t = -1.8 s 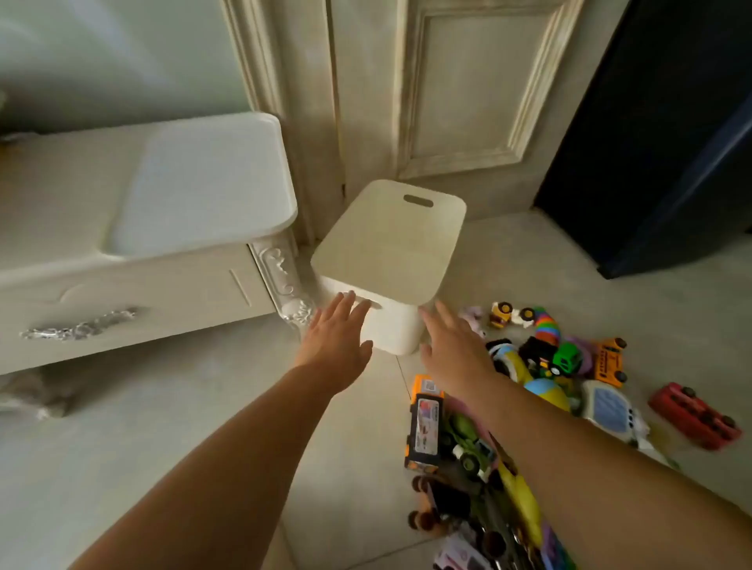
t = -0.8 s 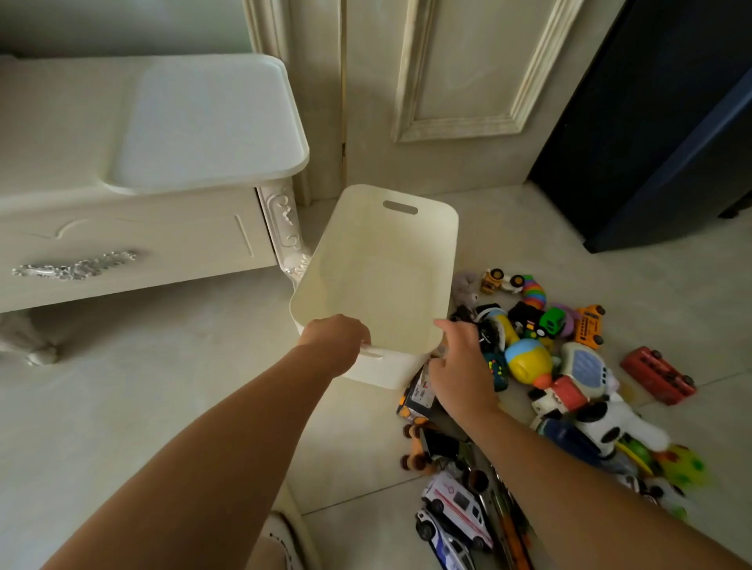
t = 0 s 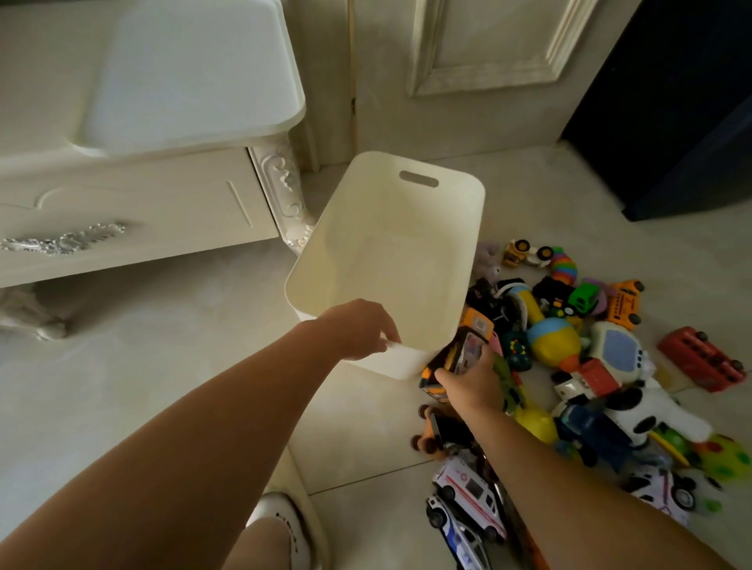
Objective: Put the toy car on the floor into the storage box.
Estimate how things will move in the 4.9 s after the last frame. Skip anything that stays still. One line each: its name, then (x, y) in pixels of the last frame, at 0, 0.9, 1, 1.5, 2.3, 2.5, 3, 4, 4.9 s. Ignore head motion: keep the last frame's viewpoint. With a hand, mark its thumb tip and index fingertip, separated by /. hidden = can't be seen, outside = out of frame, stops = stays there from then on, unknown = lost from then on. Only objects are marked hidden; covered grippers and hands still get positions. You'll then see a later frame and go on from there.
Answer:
white plastic storage box: (388, 261) (351, 394) (342, 393) (357, 378) stops
orange and black toy truck: (461, 350) (439, 286) (398, 306) (365, 321) (382, 320) stops
large white toy ambulance: hidden (630, 545) (630, 545) (630, 545) (630, 545) (630, 545) (629, 536) (594, 433) (367, 419)
left hand: (386, 341)/(397, 338) (366, 525)/(390, 500) (378, 540)/(393, 508) (359, 375)/(351, 365) (548, 366)/(567, 361) (636, 434)/(641, 425) (638, 536)/(636, 530) (619, 387)/(597, 410) (312, 371)/(303, 375)
right hand: (439, 372)/(483, 345) (448, 345)/(464, 270) (411, 356)/(418, 279) (389, 332)/(389, 308) (560, 334)/(537, 323) (663, 417)/(648, 407) (636, 516)/(698, 518) (629, 446)/(619, 393) (363, 449)/(359, 388)

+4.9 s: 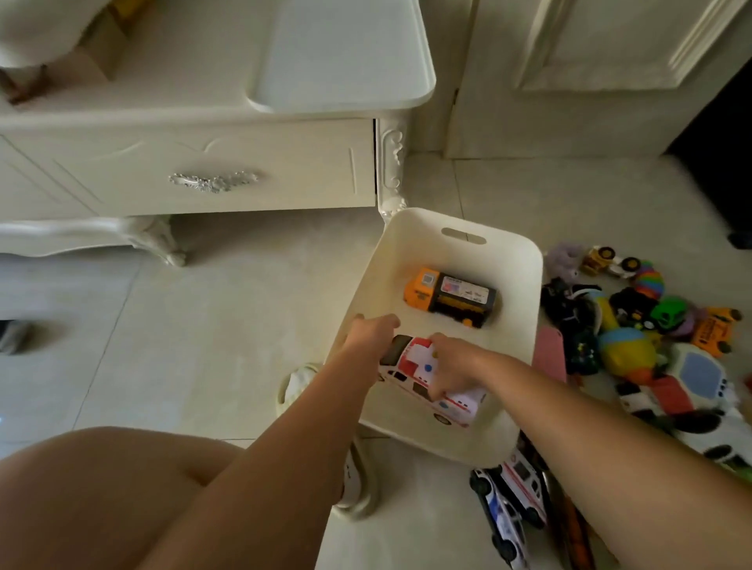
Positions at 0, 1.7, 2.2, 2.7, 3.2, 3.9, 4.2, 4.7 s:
large white toy ambulance: (431, 378) (417, 411) stops
small white toy ambulance: (524, 487) (512, 465) (508, 460) (556, 453) (612, 376) (405, 347) (385, 356) (380, 347)
white and blue toy police car: (499, 518) (512, 532) (508, 531) (548, 531) (570, 430) (396, 264) (383, 284) (407, 306)
left hand: (398, 321)/(384, 326) (506, 484)/(481, 470) (504, 484)/(516, 486) (539, 466)/(554, 471) (554, 377)/(555, 343) (390, 253)/(389, 234) (378, 274)/(376, 257) (406, 284)/(401, 274)
right hand: (428, 399)/(428, 351) (525, 481)/(519, 453) (504, 484)/(527, 441) (542, 479)/(564, 437) (587, 356)/(584, 331) (402, 319)/(415, 327) (385, 339)/(397, 341) (416, 291)/(398, 282)

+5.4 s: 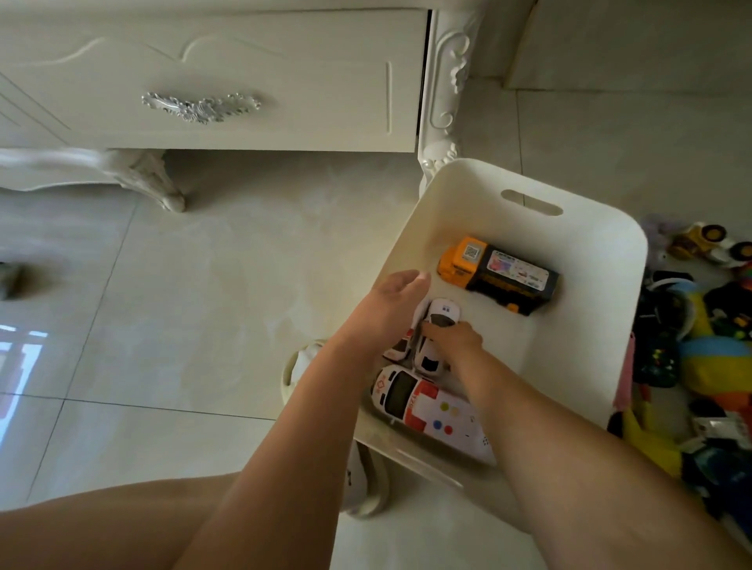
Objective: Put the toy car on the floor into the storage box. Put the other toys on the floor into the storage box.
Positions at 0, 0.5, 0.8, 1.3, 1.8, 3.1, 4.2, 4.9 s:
olive green toy truck: (593, 401) (593, 401) (593, 401) (593, 401) (596, 390) (732, 459) (449, 307) (460, 316)
dark blue toy truck: (717, 476) (717, 476) (717, 476) (717, 476) (717, 476) (732, 469) (509, 348) (482, 370)
left hand: (428, 268)/(422, 266) (556, 278)/(578, 296) outside (589, 431)/(574, 429) (584, 391)/(584, 404) (736, 401)/(734, 433) (454, 238)/(468, 269) (476, 258)/(453, 279)
right hand: (426, 316)/(448, 331) (525, 276)/(501, 273) (742, 373)/(706, 353) (647, 452)/(635, 425) (587, 406)/(603, 382) (732, 487)/outside (498, 318)/(525, 313) (459, 287)/(457, 269)

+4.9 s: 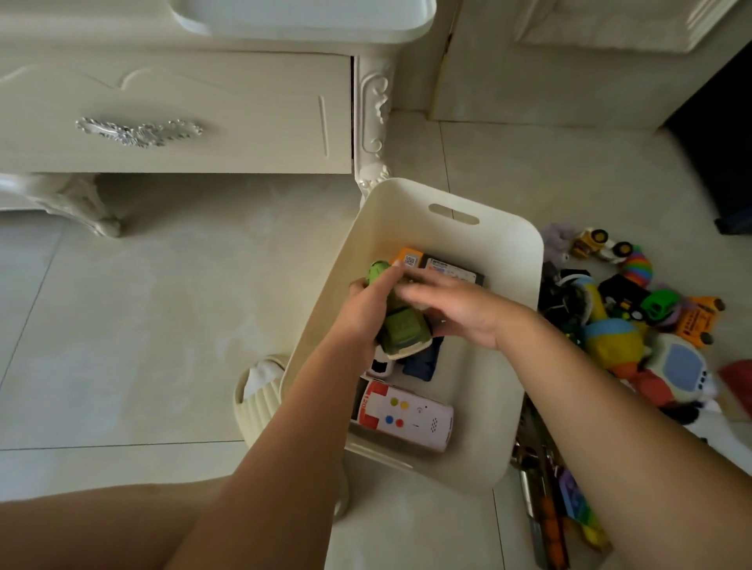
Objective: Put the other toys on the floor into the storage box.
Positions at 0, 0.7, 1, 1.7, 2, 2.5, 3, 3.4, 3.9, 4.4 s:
olive green toy truck: (398, 313) (451, 291) (430, 307) (449, 315) stops
red and cream toy truck: (649, 389) (649, 389) (649, 389) (649, 389) (649, 389) (628, 389) (655, 390) (622, 312) (619, 276) (597, 258)
left hand: (408, 260)/(392, 283) (430, 346)/(435, 330) (418, 344)/(429, 332) (462, 265)/(491, 262) (615, 292)/(652, 296) (612, 356)/(612, 349) (681, 382)/(640, 358) (625, 316)/(620, 302) (617, 283)/(609, 263) (593, 262)/(586, 250)
right hand: (395, 286)/(394, 273) (443, 308)/(439, 260) (441, 324)/(425, 285) (546, 245)/(524, 232) (720, 331)/(704, 315) (634, 386)/(645, 373) (663, 381)/(656, 367) (616, 367)/(616, 376) (539, 374)/(549, 377) (555, 368)/(548, 378)

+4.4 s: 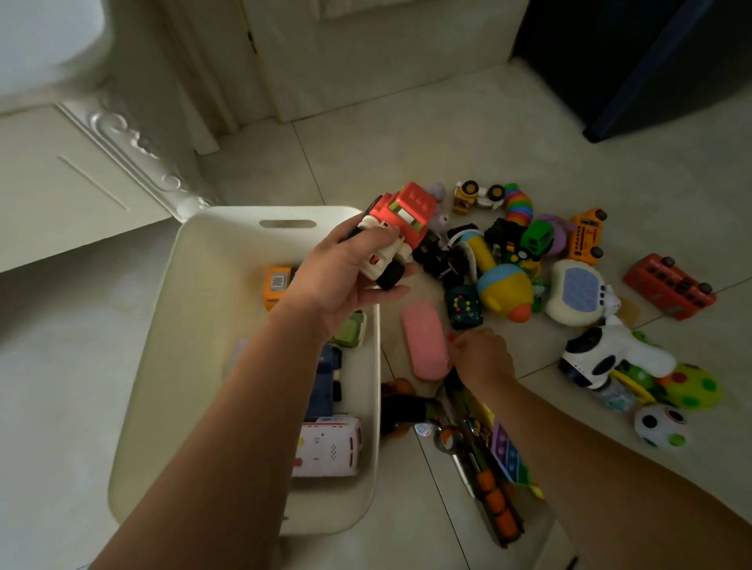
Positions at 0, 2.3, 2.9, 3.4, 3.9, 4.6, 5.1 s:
red and cream toy truck: (395, 233) (340, 379) stops
pink handheld game toy: (425, 341) (268, 321) (258, 302) (228, 367) (225, 432) (223, 421) (222, 413)
left hand: (396, 237)/(395, 225) (258, 387)/(260, 376) (260, 379)/(252, 336) (179, 329)/(190, 289) (203, 375)/(225, 348) (247, 318)/(263, 299) (458, 334)/(460, 319)
right hand: (455, 338)/(456, 348) (250, 294)/(261, 289) (243, 285)/(257, 298) (207, 353)/(222, 331) (207, 438)/(221, 426) (248, 358)/(216, 364) (499, 329)/(490, 321)

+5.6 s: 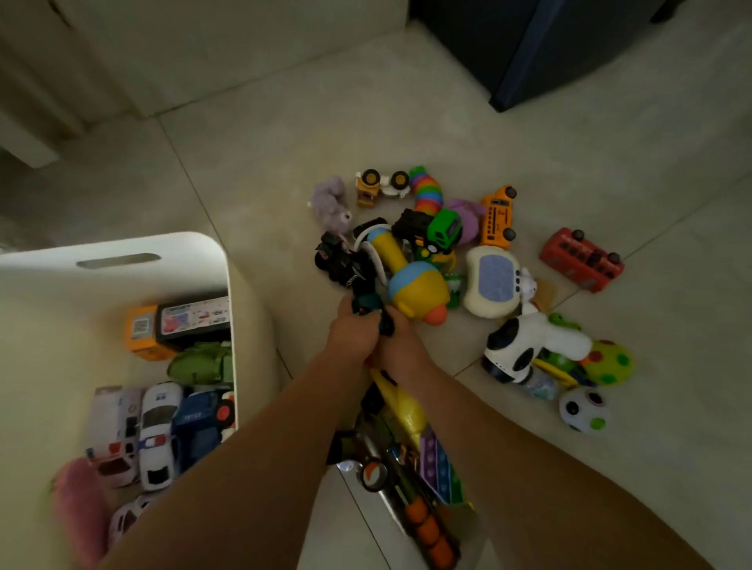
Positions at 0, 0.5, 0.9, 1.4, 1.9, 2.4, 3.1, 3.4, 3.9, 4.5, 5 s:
dark teal toy with buttons: (370, 311) (376, 326) (376, 361) (367, 357) (82, 349) (93, 435) (113, 348) (106, 352) stops
white ball with colored dots: (584, 410) (584, 410) (582, 403) (495, 416) (226, 327) (127, 385) (152, 375) stops
yellow-green spotted egg toy: (607, 362) (607, 362) (607, 362) (607, 362) (607, 362) (607, 362) (607, 362) (607, 362) (607, 362) (597, 356) (515, 332)
left hand: (377, 311)/(352, 297) (395, 308)/(361, 307) (399, 340)/(369, 336) (392, 338)/(365, 334) (29, 346)/(52, 338) (52, 411)/(81, 428) (130, 372)/(112, 344) (106, 356)/(121, 319) (453, 354)/(461, 311) (512, 368)/(514, 331) (518, 306)/(527, 324)
right hand: (369, 330)/(371, 310) (523, 335)/(515, 323) (556, 408)/(594, 398) (479, 399)/(497, 391) (165, 321)/(185, 314) (111, 370)/(124, 370) (156, 391)/(143, 387) (151, 396)/(132, 364) (511, 340)/(495, 332) (581, 370)/(602, 334) (521, 322)/(511, 308)

